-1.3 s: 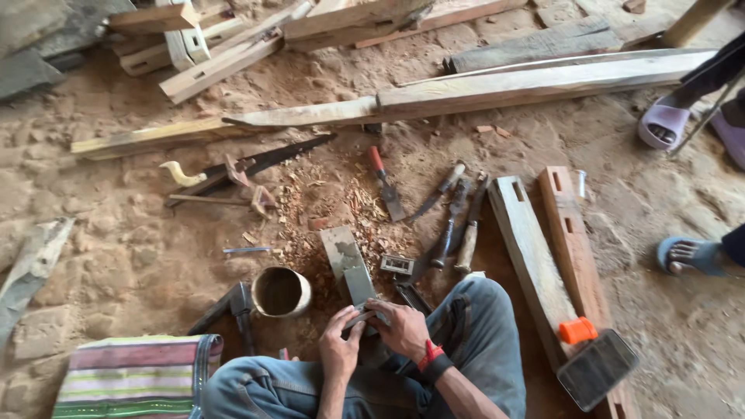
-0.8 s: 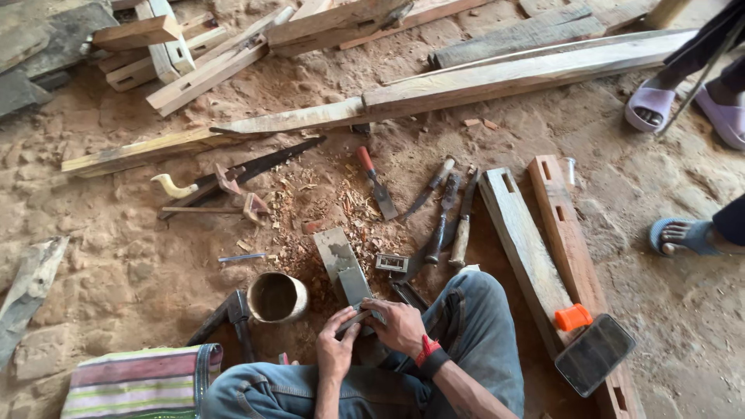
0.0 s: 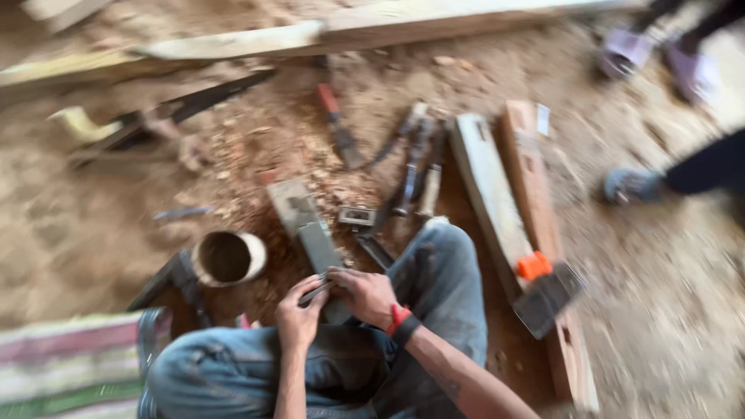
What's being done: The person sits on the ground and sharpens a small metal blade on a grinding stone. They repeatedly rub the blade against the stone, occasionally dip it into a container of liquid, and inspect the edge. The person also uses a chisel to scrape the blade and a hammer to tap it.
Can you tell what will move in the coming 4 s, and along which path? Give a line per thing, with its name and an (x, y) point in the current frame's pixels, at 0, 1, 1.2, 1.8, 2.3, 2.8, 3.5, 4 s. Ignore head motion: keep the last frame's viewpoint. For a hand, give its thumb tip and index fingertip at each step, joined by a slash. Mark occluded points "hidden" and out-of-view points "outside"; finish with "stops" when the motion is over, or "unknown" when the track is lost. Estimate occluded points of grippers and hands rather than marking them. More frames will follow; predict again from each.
small metal blade: (317, 291) (318, 283) (317, 281) (315, 284) (314, 284) (315, 285) (303, 242) (304, 239)
left hand: (322, 293)/(316, 283) (322, 284)/(316, 272) (321, 286)/(315, 273) (318, 286)/(313, 275) (315, 278)/(311, 268) (311, 271)/(306, 259) (310, 257)/(304, 246) (311, 255)/(306, 243)
right hand: (339, 293)/(329, 274) (333, 287)/(326, 273) (332, 287)/(324, 273) (331, 285)/(323, 271) (338, 283)/(320, 266) (333, 276)/(315, 261) (320, 246)/(308, 233) (323, 241)/(310, 231)

